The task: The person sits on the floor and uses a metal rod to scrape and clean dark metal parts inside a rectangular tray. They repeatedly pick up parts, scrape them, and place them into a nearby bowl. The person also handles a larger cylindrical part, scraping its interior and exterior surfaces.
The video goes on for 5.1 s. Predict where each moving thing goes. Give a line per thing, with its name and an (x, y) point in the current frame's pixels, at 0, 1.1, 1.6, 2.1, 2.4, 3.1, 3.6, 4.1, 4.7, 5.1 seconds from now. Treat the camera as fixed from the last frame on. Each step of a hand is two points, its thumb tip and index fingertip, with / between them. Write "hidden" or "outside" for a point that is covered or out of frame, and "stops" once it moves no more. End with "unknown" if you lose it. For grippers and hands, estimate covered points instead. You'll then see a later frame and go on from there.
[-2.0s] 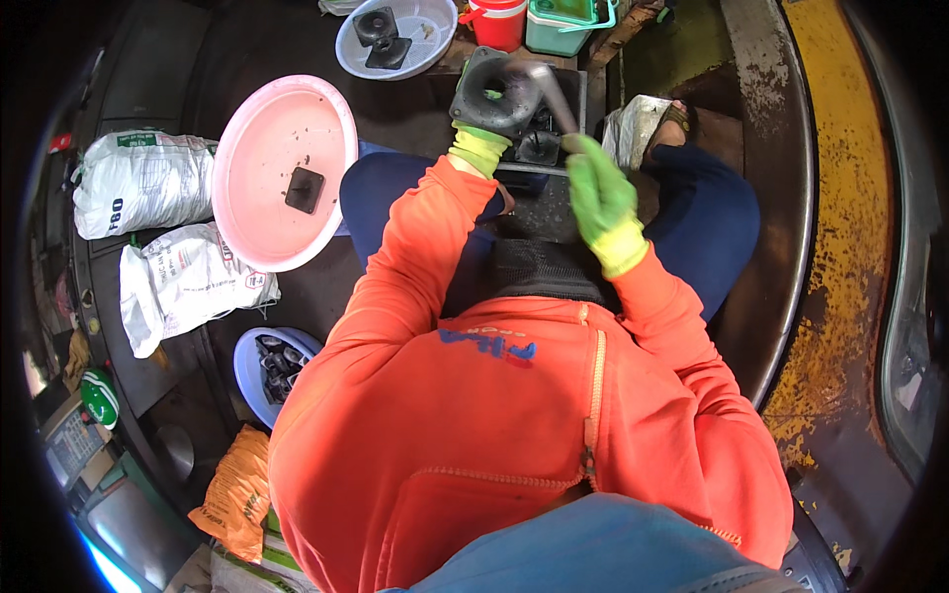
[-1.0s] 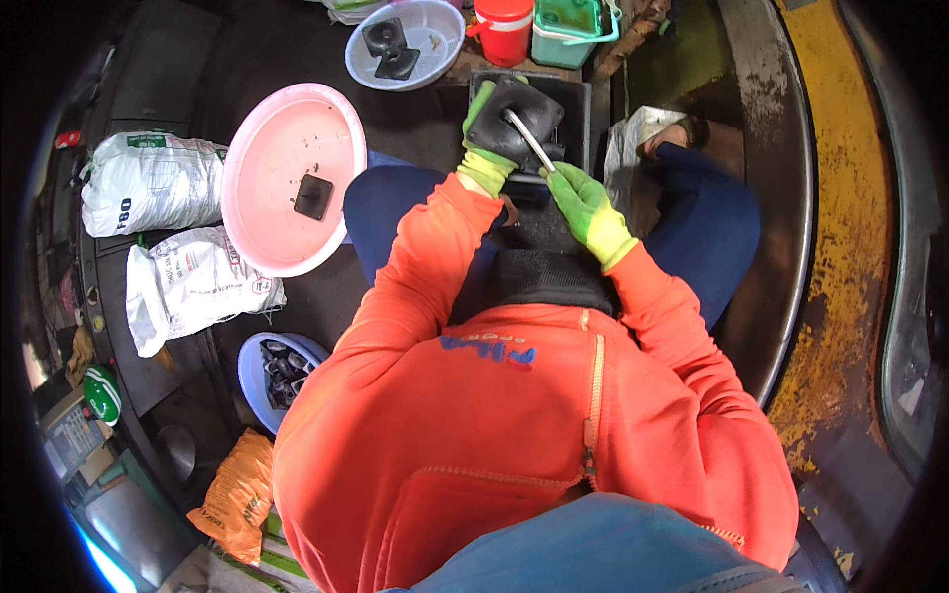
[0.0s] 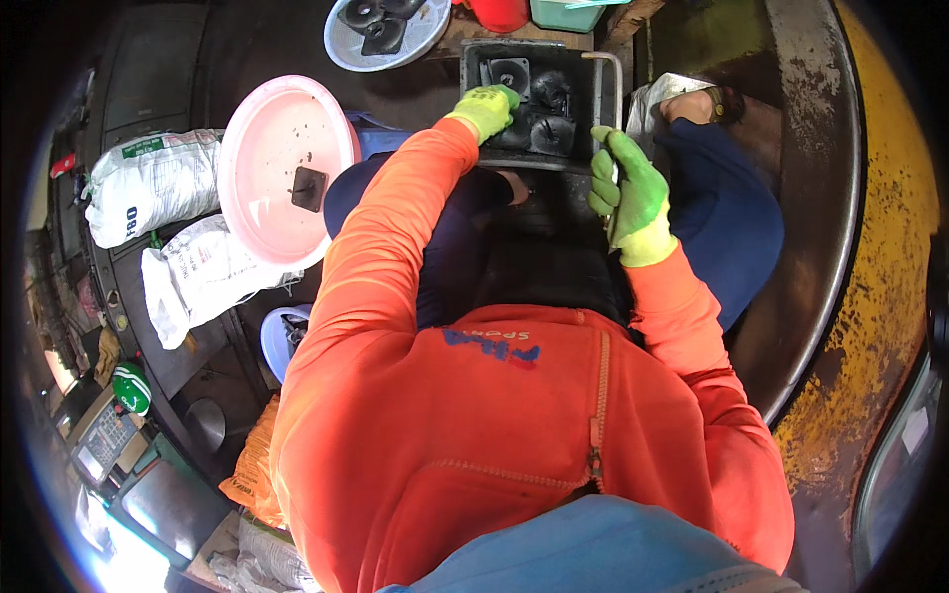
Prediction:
bent metal rod: (617, 111) (504, 141) (508, 133) (508, 144) (517, 129) (506, 137) (515, 147) (508, 132) (508, 141) (512, 148)
left hand: (510, 122)/(514, 107) (500, 143)/(484, 108) (508, 142)/(487, 109) (501, 135)/(482, 106) (502, 136)/(487, 109) stops
right hand: (620, 137)/(594, 133) (522, 170)/(526, 168) (525, 163)/(535, 164) (524, 167)/(537, 165) (519, 164)/(531, 166) (524, 164)/(534, 165) stops

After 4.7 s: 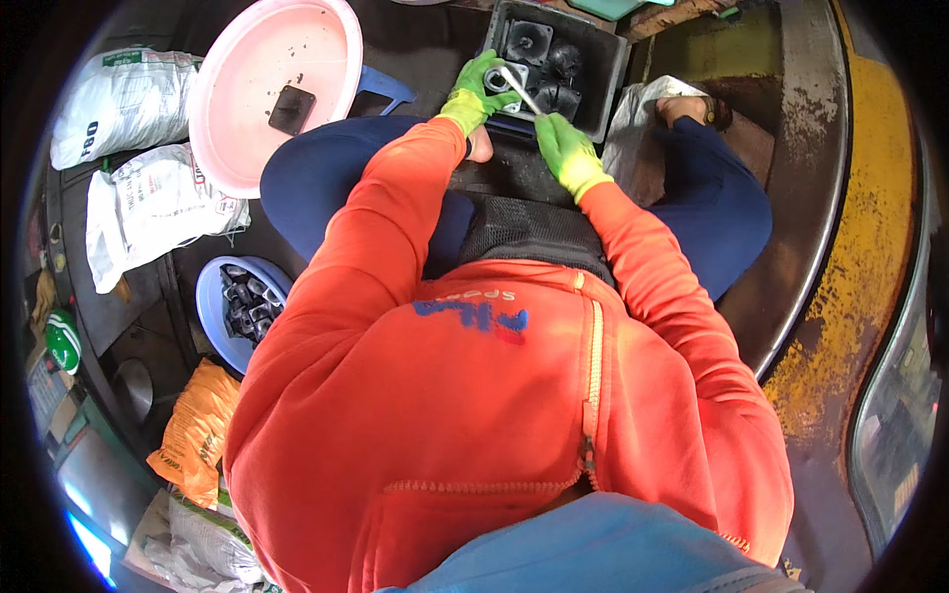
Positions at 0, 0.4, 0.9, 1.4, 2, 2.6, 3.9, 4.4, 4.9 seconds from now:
bent metal rod: (523, 95) (521, 105) (604, 51) (674, 68) (645, 75) (568, 65) (522, 106) (531, 76) (521, 89)
black flared square-flanged part: (501, 82) (501, 83) (464, 19) hidden hidden hidden hidden hidden hidden
black flared square-flanged part: (528, 42) (528, 42) (528, 42) (540, 41) (557, 41) (511, 69) (499, 82) stops
left hand: (514, 98)/(502, 63) (511, 100)/(500, 62) (492, 30)/(465, 13) (546, 54)/(554, 47) (552, 48)/(559, 43) (528, 84)/(512, 52) (512, 98)/(494, 65) stops
right hand: (534, 121)/(541, 128) (535, 122)/(537, 125) (614, 106)/(598, 110) (671, 107)/(642, 120) (635, 83)/(606, 92) (567, 95)/(560, 102) (537, 124)/(544, 132) (535, 116)/(535, 119) (540, 121)/(543, 127)

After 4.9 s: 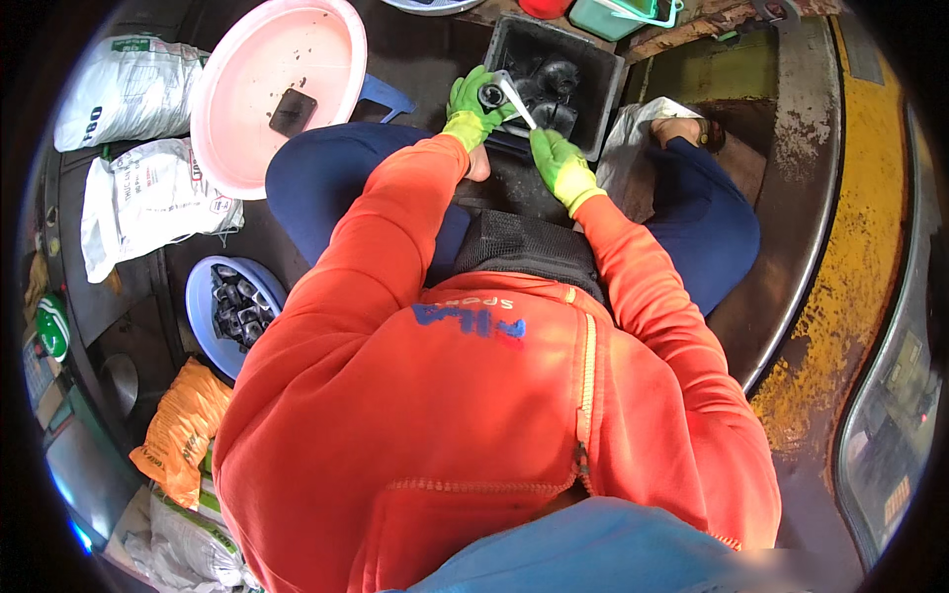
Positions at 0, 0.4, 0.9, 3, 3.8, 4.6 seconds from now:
bent metal rod: (519, 105) (533, 92) (516, 112) (517, 122) (517, 101) (519, 112)
left hand: (511, 111)/(491, 77) (511, 114)/(495, 77) (506, 114)/(490, 77) (496, 127)/(490, 83) (507, 117)/(497, 82) (503, 115)/(494, 83)

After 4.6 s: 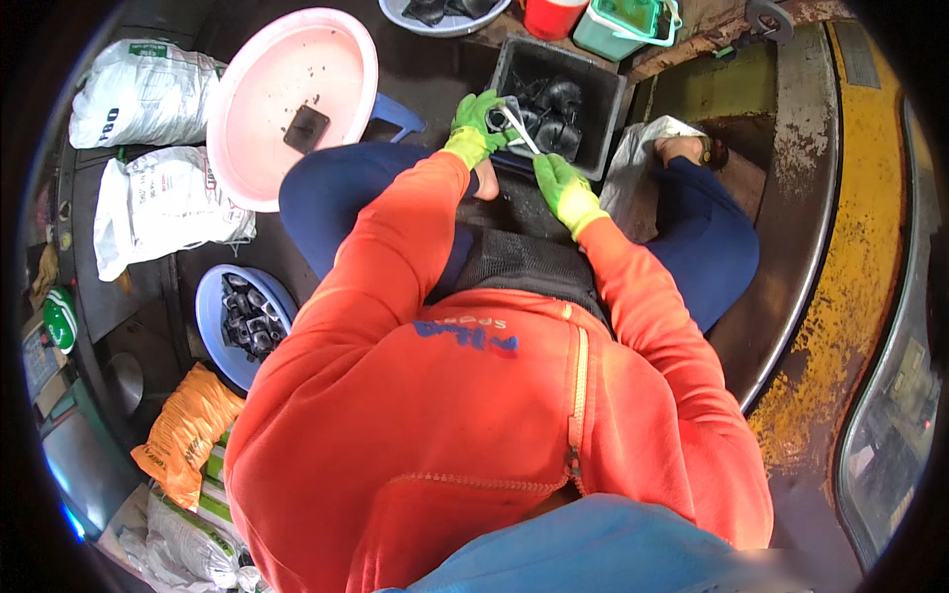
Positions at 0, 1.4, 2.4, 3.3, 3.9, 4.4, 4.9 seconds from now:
bent metal rod: (523, 133) (661, 111) (520, 135) (528, 116) (528, 121) (583, 85) (708, 114)
black flared square-flanged part: (562, 96) (562, 96) (494, 116) (503, 115) (502, 115) (480, 75) hidden
left hand: (510, 135)/(501, 104) (562, 105)/(549, 83) (474, 123)/(458, 100) (514, 133)/(501, 97) (510, 131)/(500, 96) (507, 82)/(482, 56) (549, 136)/(549, 133)
right hand: (541, 157)/(546, 164) (656, 151)/(633, 165) (537, 162)/(543, 167) (542, 153)/(547, 158) (537, 157)/(538, 162) (588, 144)/(588, 132) (698, 157)/(680, 161)

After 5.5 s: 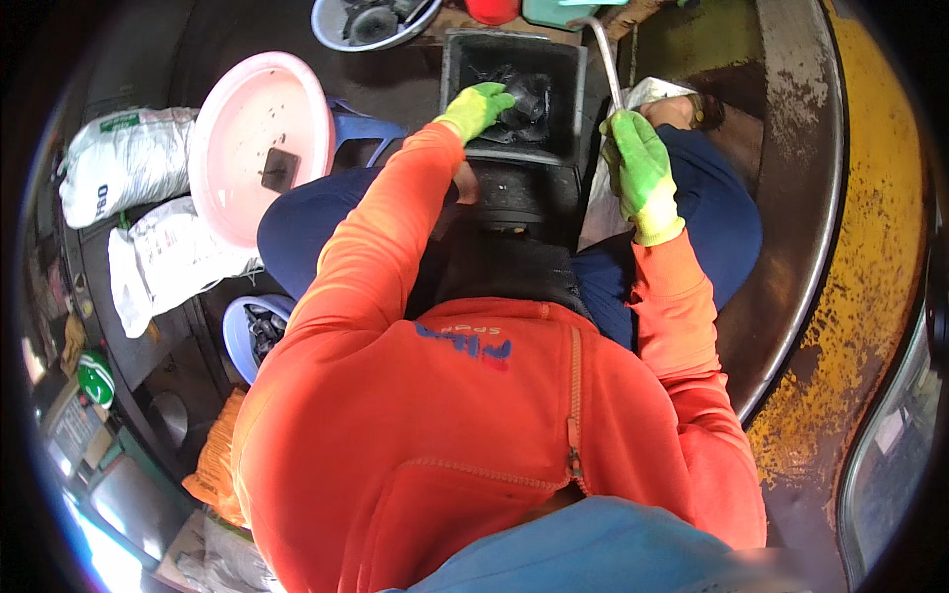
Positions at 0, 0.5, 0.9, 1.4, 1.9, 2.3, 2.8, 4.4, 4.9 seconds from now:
bent metal rod: (611, 70) (483, 135) (478, 131) (478, 119) (480, 128) (553, 68) (668, 66) (488, 125) (490, 112)
black flared square-flanged part: (491, 128) (448, 132) (457, 125) (453, 125) (456, 123) (414, 59) hidden hidden hidden
black flared square-flanged part: hidden hidden hidden hidden hidden (480, 130) hidden (449, 131) (445, 130)
left hand: (508, 106)/(504, 91) (445, 136)/(434, 105) (478, 133)/(461, 101) (477, 137)/(462, 105) (477, 137)/(460, 102) (439, 64)/(418, 48) (514, 135)/(506, 128) (487, 126)/(467, 91) (484, 123)/(467, 94)
right hand: (614, 116)/(600, 128) (503, 157)/(512, 157) (499, 155)/(510, 157) (500, 155)/(511, 157) (503, 158)/(515, 159) (569, 132)/(565, 126) (664, 116)/(634, 132) (505, 153)/(516, 158) (517, 147)/(525, 150)

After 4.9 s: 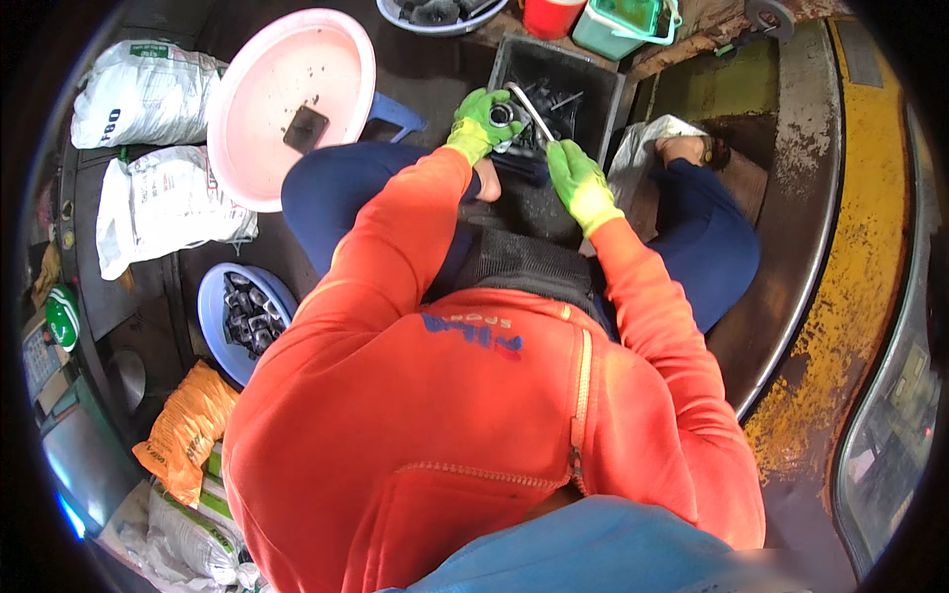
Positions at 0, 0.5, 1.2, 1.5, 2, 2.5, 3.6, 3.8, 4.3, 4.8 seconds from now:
bent metal rod: (534, 114) (712, 106) (622, 97) (524, 136) (535, 129) (525, 127) (526, 131) (604, 100) (689, 114) (589, 139)
black flared square-flanged part: hidden hidden (537, 97) (493, 125) (502, 121) (504, 122) (501, 122) (475, 42) hidden hidden
black flared square-flanged part: hidden (553, 136) (553, 136) (553, 136) (553, 136) (553, 136) (553, 136) (553, 136) (553, 136) (578, 180)
left hand: (519, 126)/(508, 97) (524, 32)/(506, 18) (516, 93)/(512, 103) (472, 127)/(468, 132) (512, 141)/(499, 100) (510, 140)/(501, 99) (514, 139)/(504, 104) (501, 53)/(479, 30) (543, 111)/(545, 110) (582, 142)/(603, 133)
right hand: (554, 151)/(557, 156) (693, 152)/(672, 160) (621, 139)/(612, 143) (543, 157)/(546, 163) (542, 162)/(546, 164) (540, 162)/(544, 167) (545, 159)/(547, 164) (609, 150)/(595, 165) (676, 156)/(656, 157) (612, 177)/(617, 152)

